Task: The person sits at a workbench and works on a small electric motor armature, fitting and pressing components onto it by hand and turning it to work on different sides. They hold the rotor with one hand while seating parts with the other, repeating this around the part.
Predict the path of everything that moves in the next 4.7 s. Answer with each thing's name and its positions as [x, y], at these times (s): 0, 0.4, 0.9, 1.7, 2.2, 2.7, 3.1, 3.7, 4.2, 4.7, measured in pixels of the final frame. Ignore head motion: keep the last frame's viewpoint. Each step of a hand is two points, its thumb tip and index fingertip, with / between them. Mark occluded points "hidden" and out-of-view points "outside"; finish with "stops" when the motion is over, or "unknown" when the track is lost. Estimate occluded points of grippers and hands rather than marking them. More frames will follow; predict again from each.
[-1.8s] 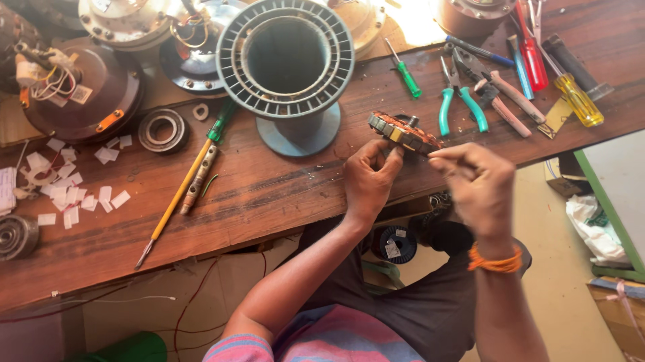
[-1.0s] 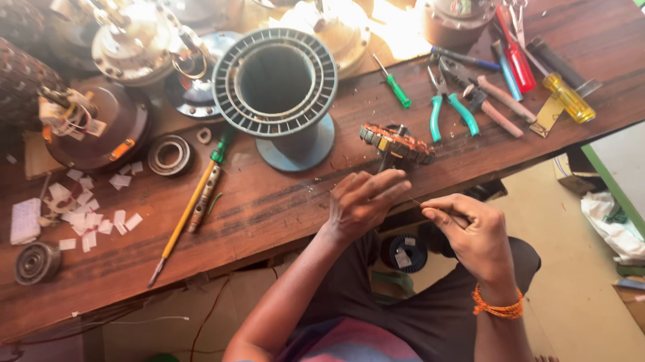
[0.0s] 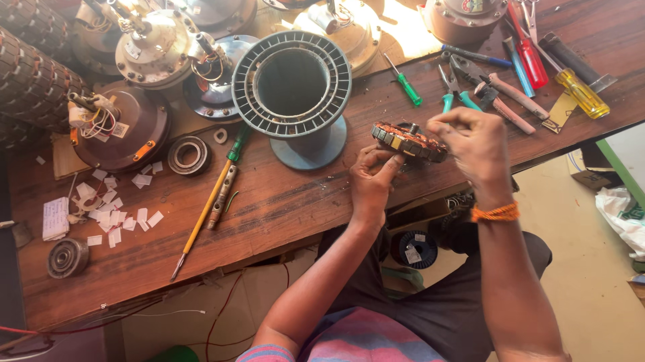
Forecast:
copper-wound motor armature: [408, 142] [406, 142] [403, 141] [393, 142] [402, 143] [404, 143] [394, 138] [403, 140] stops
left hand: [399, 156]/[398, 157] [401, 156]/[397, 159] [387, 180]/[395, 163] [384, 154]/[380, 161] [394, 155]/[390, 157] [396, 174]/[397, 165] [388, 154]/[387, 158] [394, 153]/[392, 151] [398, 175]/[400, 164] [409, 178]/[409, 170]
right hand: [431, 125]/[433, 122] [424, 168]/[425, 163] [397, 187]/[399, 185] [408, 121]/[410, 117] [409, 172]/[410, 167] [425, 191]/[425, 187] [408, 122]/[410, 119] [419, 165]/[421, 161] [418, 188]/[416, 184] [427, 186]/[428, 179]

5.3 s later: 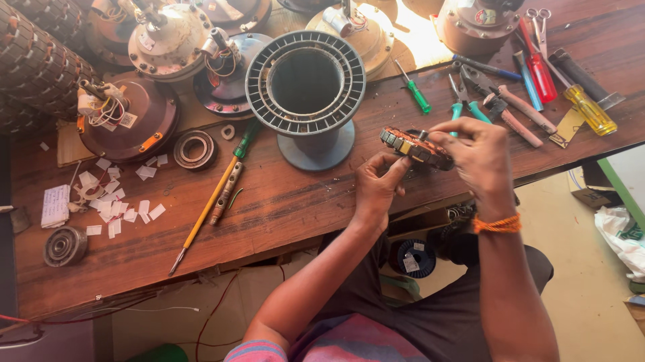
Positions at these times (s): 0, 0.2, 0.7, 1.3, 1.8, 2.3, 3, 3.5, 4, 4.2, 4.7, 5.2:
copper-wound motor armature: [414, 148] [414, 149] [412, 151] [398, 144] [403, 147] [409, 149] [402, 146] [412, 152] [391, 151] [392, 153] [395, 158] [404, 164]
left hand: [409, 158]/[408, 163] [411, 162]/[407, 167] [407, 189]/[410, 174] [395, 164]/[392, 167] [400, 160]/[394, 158] [400, 188]/[408, 171] [396, 159]/[391, 162] [400, 166]/[394, 165] [399, 178]/[396, 169] unknown
right hand: [436, 135]/[435, 128] [445, 160]/[448, 154] [410, 195]/[414, 192] [416, 136]/[419, 130] [435, 159]/[437, 152] [406, 192]/[406, 191] [418, 131]/[420, 127] [426, 177]/[429, 172] [378, 184]/[380, 169] unknown

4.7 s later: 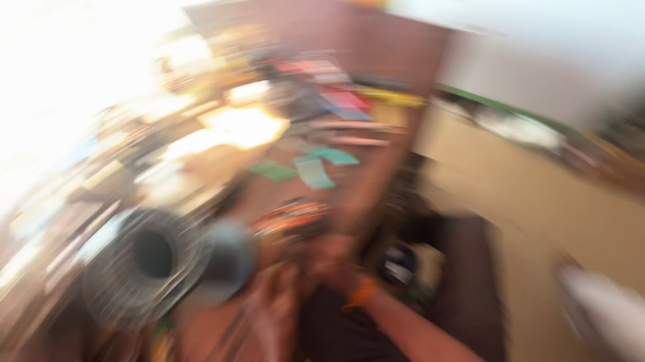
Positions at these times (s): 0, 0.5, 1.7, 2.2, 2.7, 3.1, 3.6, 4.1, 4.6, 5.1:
copper-wound motor armature: [292, 221] [305, 217] [252, 229] [249, 236] [253, 238] [273, 227] [297, 233] [292, 230] [290, 228] [289, 223]
left hand: [290, 265]/[286, 262] [312, 272]/[308, 267] [232, 276]/[230, 275] [248, 279]/[244, 278] [253, 277]/[248, 277] [248, 273]/[256, 274] [290, 286]/[289, 283] [295, 272]/[293, 252] [304, 258]/[298, 252] [297, 246]/[297, 246]
right hand: [301, 249]/[292, 242] [314, 245]/[312, 238] [256, 260]/[252, 251] [251, 267]/[246, 258] [265, 267]/[253, 260] [284, 252]/[275, 250] [309, 264]/[302, 261] [315, 261]/[312, 257] [324, 249]/[317, 241] [290, 221]/[286, 215]

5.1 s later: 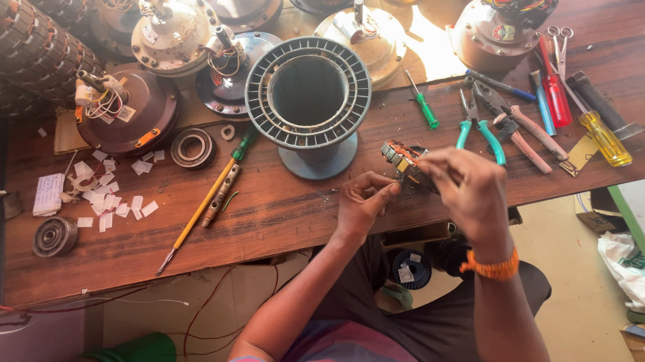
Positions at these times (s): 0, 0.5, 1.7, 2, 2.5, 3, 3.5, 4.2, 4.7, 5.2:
left hand: [397, 187]/[395, 187] [405, 181]/[401, 185] [399, 178]/[397, 180] [402, 172]/[401, 177] [406, 179]/[401, 177] [402, 189]/[403, 181] [402, 176]/[401, 179] [406, 205]/[408, 185] [395, 181]/[394, 180] [400, 173]/[399, 174]
right hand: [425, 165]/[427, 156] [444, 197]/[444, 191] [424, 161]/[425, 154] [435, 154]/[436, 146] [415, 198]/[416, 193] [439, 197]/[441, 193] [436, 157]/[437, 152] [405, 209]/[407, 207] [418, 163]/[424, 158] [436, 169]/[439, 164]

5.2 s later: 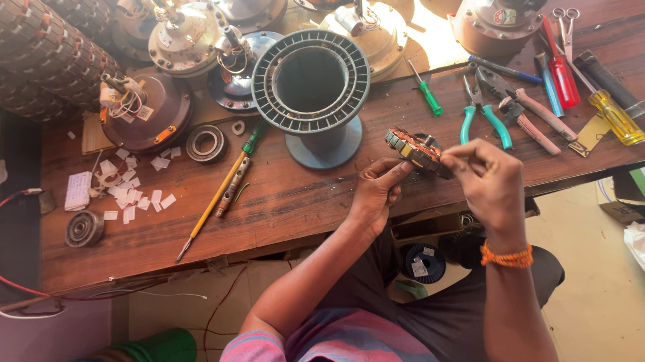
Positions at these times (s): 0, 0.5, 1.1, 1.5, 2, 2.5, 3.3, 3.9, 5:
copper-wound motor armature: [416, 152] [422, 153] [416, 148] [414, 152] [422, 157] [431, 155] [423, 155] [431, 159] [422, 154]
left hand: [407, 165]/[407, 166] [415, 178]/[412, 165] [402, 175]/[401, 172] [400, 166]/[400, 167] [406, 170]/[403, 172] [411, 193]/[422, 179] [407, 173]/[405, 173] [418, 182]/[418, 177] [408, 166]/[405, 171]
right hand: [442, 159]/[445, 154] [417, 193]/[420, 188] [439, 174]/[440, 166] [430, 134]/[431, 129] [428, 188]/[431, 178] [407, 217]/[407, 210] [447, 143]/[447, 140] [425, 198]/[428, 196] [448, 148]/[452, 146]

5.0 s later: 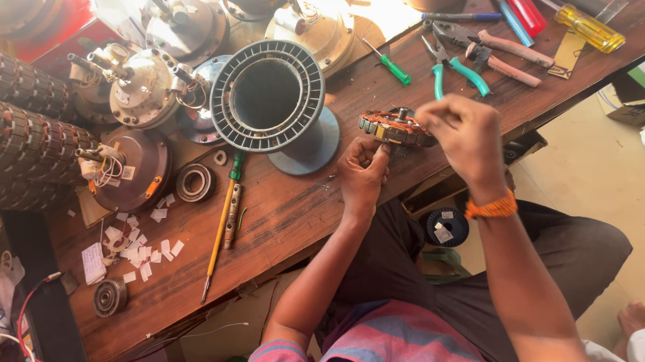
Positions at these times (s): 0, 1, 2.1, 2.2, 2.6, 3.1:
left hand: [386, 145]/[384, 150] [386, 156]/[386, 153] [391, 159]/[390, 149] [395, 168]/[397, 153] [383, 152]/[382, 155] [380, 145]/[379, 151]
right hand: [415, 116]/[418, 113] [414, 151]/[418, 145] [398, 172]/[400, 168] [401, 177]/[403, 172] [409, 146]/[412, 140] [408, 115]/[408, 110]

